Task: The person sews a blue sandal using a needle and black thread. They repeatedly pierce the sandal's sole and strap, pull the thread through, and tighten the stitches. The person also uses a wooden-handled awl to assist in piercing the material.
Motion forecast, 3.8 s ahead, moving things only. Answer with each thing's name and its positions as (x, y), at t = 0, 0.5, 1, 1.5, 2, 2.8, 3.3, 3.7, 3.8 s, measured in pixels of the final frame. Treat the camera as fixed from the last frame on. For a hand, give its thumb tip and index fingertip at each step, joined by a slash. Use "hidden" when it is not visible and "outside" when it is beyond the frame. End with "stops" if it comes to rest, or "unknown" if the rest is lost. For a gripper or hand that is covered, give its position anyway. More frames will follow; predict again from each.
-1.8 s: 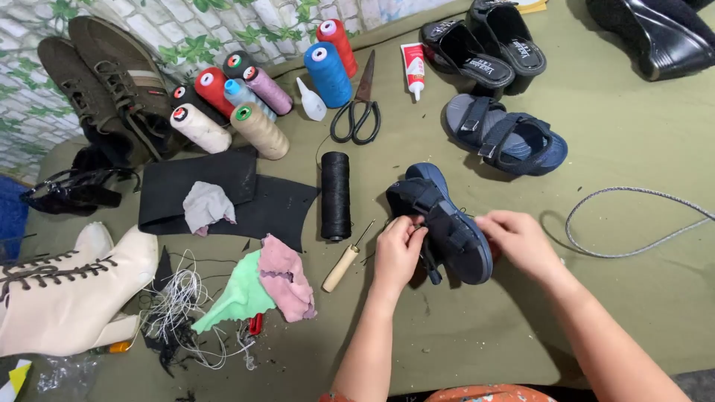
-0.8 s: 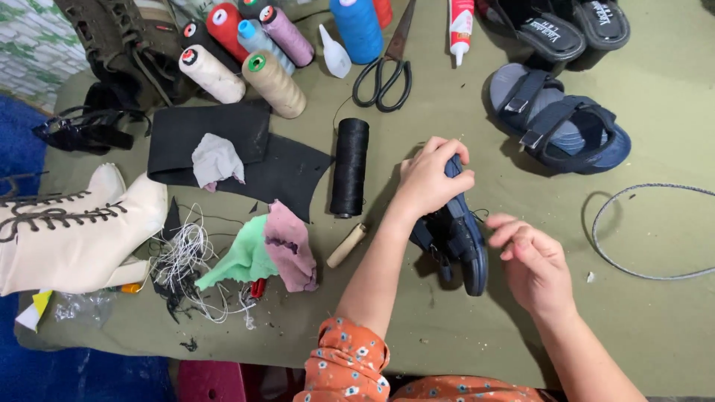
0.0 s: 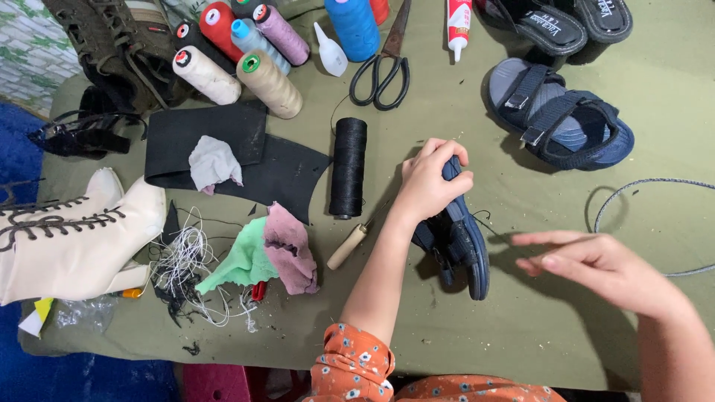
blue sandal with black straps: (458, 230) (456, 229) (461, 223) (474, 220) (467, 222) (466, 233) (499, 263) stops
length of black thread: (487, 221) (488, 232) (480, 207) (495, 213) (491, 216) (478, 210) (510, 228) (523, 245) (528, 245)
left hand: (466, 177)/(462, 169) (465, 177)/(462, 169) (395, 223)/(415, 217) (451, 227)/(447, 226) (453, 239)/(438, 231) (479, 157)/(469, 160) (492, 189)/(477, 199) (443, 265)/(467, 238) (437, 331)/(460, 307)
right hand: (546, 262)/(526, 278) (487, 215)/(465, 190) (492, 211)/(490, 213) (511, 206)/(510, 218) (511, 210)/(518, 222) (500, 217)/(503, 233) (595, 283)/(598, 303) (579, 264)/(581, 286) (586, 261)/(577, 282)

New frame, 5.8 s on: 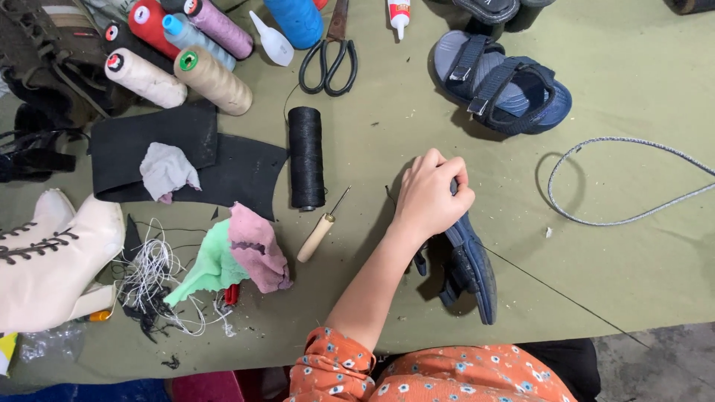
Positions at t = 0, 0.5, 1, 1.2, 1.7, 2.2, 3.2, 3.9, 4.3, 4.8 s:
blue sandal with black straps: (463, 248) (465, 246) (482, 236) (485, 222) (482, 219) (481, 222) (461, 222) (431, 220) (424, 223) (422, 222)
length of black thread: hidden hidden (615, 258) (615, 258) (608, 249) (605, 249) (566, 252) (538, 242) (520, 238) (519, 237)
left hand: (463, 191)/(456, 190) (464, 192)/(456, 191) (482, 171)/(477, 151) (455, 246)/(473, 258) (476, 239)/(478, 238) (434, 212)/(434, 236) (448, 218)/(437, 206) (418, 253)/(408, 193) (412, 262)/(404, 197) (409, 257)/(407, 198)

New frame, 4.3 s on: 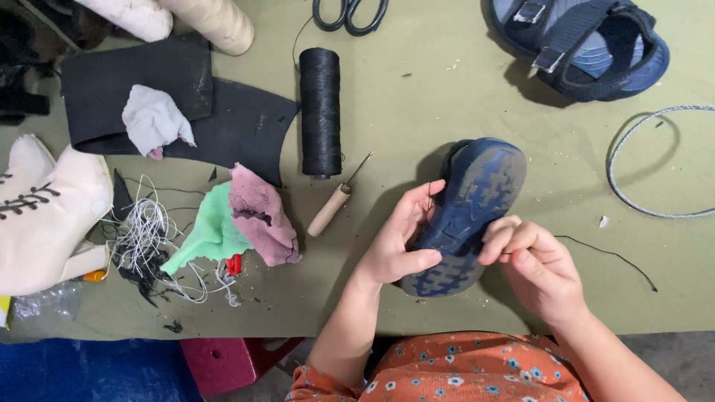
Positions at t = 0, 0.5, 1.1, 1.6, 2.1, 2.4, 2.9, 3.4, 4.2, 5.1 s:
blue sandal with black straps: (464, 218) (464, 217) (465, 217) (509, 211) (521, 195) (522, 197) (523, 201) stops
wooden-handled awl: (336, 200) (336, 200) (336, 200) (336, 200) (345, 188) (348, 199) (430, 216) (435, 211) (444, 206) (440, 207)
length of black thread: (581, 242) (584, 243) (587, 243) (450, 163) stops
left hand: (444, 261)/(438, 181) (442, 256)/(443, 183) (441, 252)/(444, 181) (464, 250)/(466, 183) (366, 210)/(362, 187) (362, 207)/(367, 182) (454, 218)/(466, 202) (450, 201)/(473, 194) (468, 201)/(475, 200) (450, 190)/(473, 189)
right hand: (519, 252)/(507, 265) (523, 246)/(522, 261) (536, 239)/(536, 255) (547, 228)/(540, 175) (513, 208)/(575, 151) (519, 213)/(569, 157) (518, 220)/(561, 168) (517, 222)/(559, 168) (516, 229)/(552, 180) (515, 225)/(552, 174)

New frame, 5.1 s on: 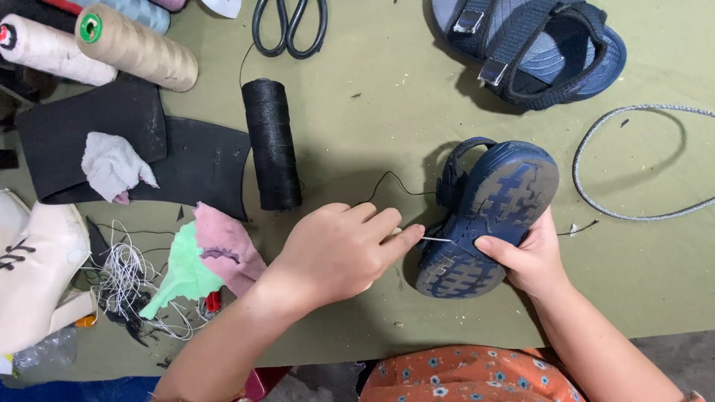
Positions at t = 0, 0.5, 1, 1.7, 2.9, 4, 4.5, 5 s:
wooden-handled awl: (397, 233) (398, 233) (406, 230) (409, 231) (395, 253) (377, 228) (405, 248) (401, 269)
length of black thread: (402, 185) (402, 185) (402, 185) (402, 185) (402, 185) (402, 185) (402, 185) (531, 209)
left hand: (388, 230)/(415, 225) (395, 237)/(411, 234) (414, 239)/(423, 237) (408, 231)/(414, 232) (402, 258)/(413, 242) (384, 239)/(379, 201) (425, 250)/(426, 222) (448, 275)/(421, 224)
right hand: (479, 241)/(512, 185) (480, 240)/(514, 183) (480, 247)/(514, 192) (480, 240)/(515, 186) (480, 241)/(516, 178) (486, 226)/(526, 172) (492, 224)/(533, 170) (468, 235)/(541, 194)

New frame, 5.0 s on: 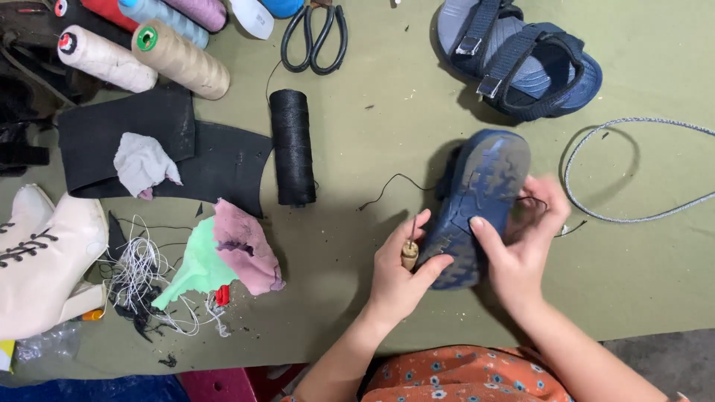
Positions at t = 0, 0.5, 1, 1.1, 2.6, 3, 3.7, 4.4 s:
blue sandal with black straps: (474, 209) (457, 200) (467, 201) (468, 200) (478, 193) (483, 176) (478, 173) (476, 174)
wooden-handled awl: (410, 250) (403, 255) (406, 249) (404, 246) (406, 223) (442, 248) (444, 238) (445, 239)
length of black thread: (525, 200) (458, 233) (465, 237) (460, 243) (479, 178) (493, 156) stops
left hand: (452, 259)/(428, 213) (439, 257)/(423, 215) (441, 255)/(428, 214) (440, 252)/(428, 212) (443, 234)/(427, 192) (457, 260)/(467, 218) (453, 250)/(463, 208) (451, 245)/(459, 210)
right hand: (470, 222)/(534, 184) (457, 235)/(469, 237) (463, 238)/(476, 244) (457, 244)/(470, 249) (514, 176)/(490, 142) (525, 158)/(509, 147) (516, 160)/(508, 148) (517, 166)/(509, 161)

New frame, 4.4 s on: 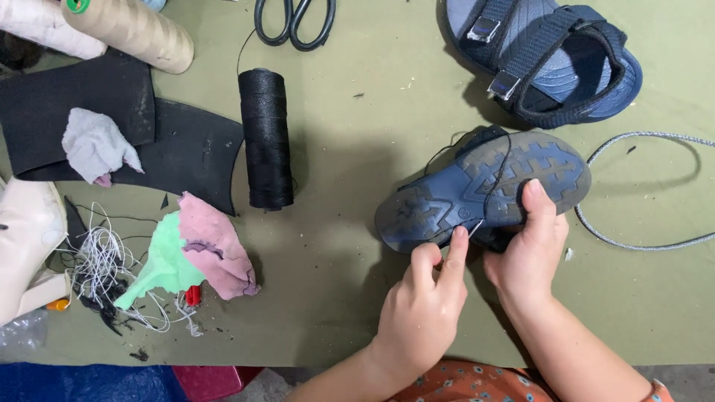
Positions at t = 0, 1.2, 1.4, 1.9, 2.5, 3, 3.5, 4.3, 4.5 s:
blue sandal with black straps: (483, 190) (489, 188) (485, 188) (469, 183) (466, 180) (465, 268) (429, 238) (442, 255) (440, 257)
wooden-handled awl: (440, 267) (433, 228) (432, 226) (380, 237) (382, 222) (385, 208) (342, 232) (346, 229) (344, 227)
length of black thread: (500, 170) (494, 168) (483, 163) (470, 150) (464, 144) hidden hidden (405, 274) (405, 274)
left hand: (447, 272)/(460, 236) (434, 226)/(457, 218) (429, 226)/(449, 215) (408, 232)/(455, 197) (385, 217)/(427, 176) (438, 229)/(422, 144) (358, 219)/(342, 181) (368, 240)/(408, 230) (370, 239)/(406, 236)
right hand: (533, 187)/(523, 177) (524, 176)/(510, 172) (499, 186)/(504, 164) (465, 220)/(511, 161) (459, 210)/(503, 161) (495, 254)/(446, 195) (453, 264)/(444, 218) (455, 255)/(425, 223) (452, 257)/(423, 224)

